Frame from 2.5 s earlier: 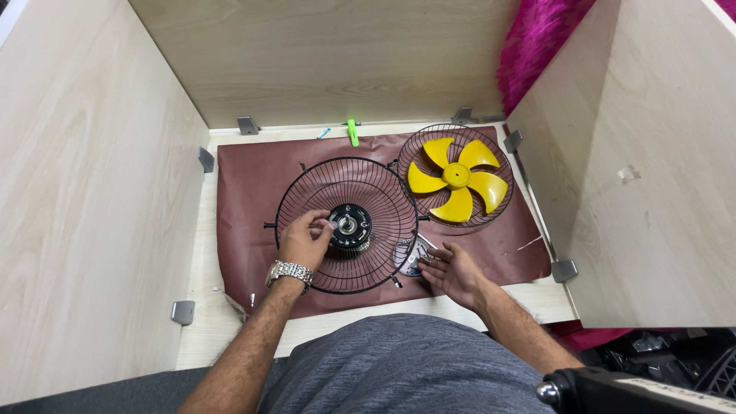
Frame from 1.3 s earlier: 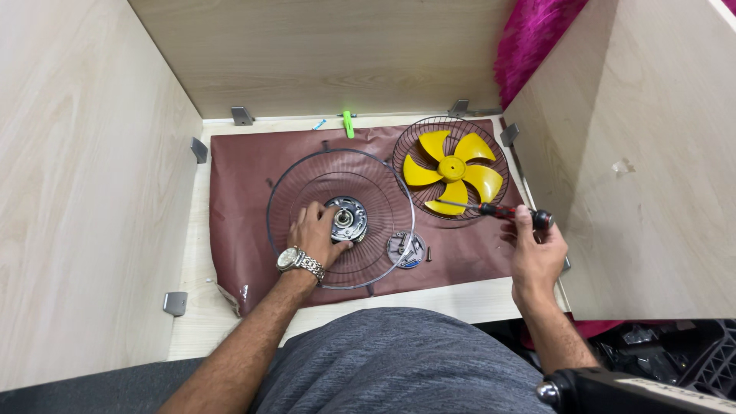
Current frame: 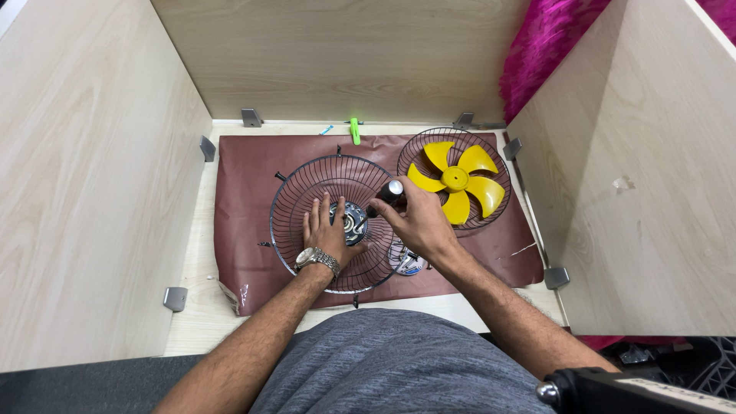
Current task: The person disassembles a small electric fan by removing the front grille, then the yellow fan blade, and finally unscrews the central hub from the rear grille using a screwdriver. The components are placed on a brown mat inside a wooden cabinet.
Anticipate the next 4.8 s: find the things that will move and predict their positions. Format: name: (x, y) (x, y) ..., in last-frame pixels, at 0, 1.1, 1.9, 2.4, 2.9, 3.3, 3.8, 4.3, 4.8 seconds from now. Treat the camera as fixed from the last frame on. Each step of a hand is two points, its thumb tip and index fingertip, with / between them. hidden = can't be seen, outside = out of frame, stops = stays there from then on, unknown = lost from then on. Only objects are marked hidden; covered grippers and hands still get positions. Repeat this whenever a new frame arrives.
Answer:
right hand: (372, 205)/(388, 195) (372, 207)/(388, 200) (374, 209)/(387, 201) (378, 207)/(392, 200) (370, 189)/(388, 186) (366, 192)/(386, 193) (359, 195)/(377, 182) (358, 187)/(346, 161) (363, 193)/(344, 152)

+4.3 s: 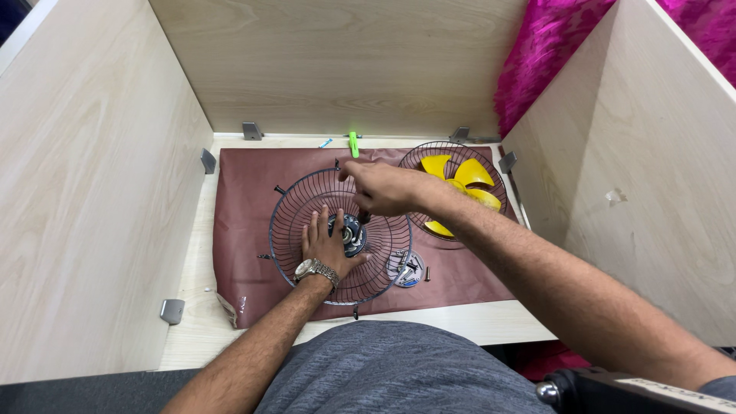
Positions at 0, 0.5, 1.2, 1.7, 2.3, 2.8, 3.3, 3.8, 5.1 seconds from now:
red and black screwdriver: (363, 215) (365, 215) (363, 210) (361, 209) (364, 210) (364, 213) (361, 206) (363, 208) (334, 203)
right hand: (355, 198)/(344, 173) (360, 204)/(342, 164) (351, 200)/(350, 180) (358, 193)/(370, 177) (354, 197)/(349, 161) (345, 200)/(349, 162) (355, 205)/(341, 161) (355, 210)/(342, 166) (357, 247)/(357, 242)

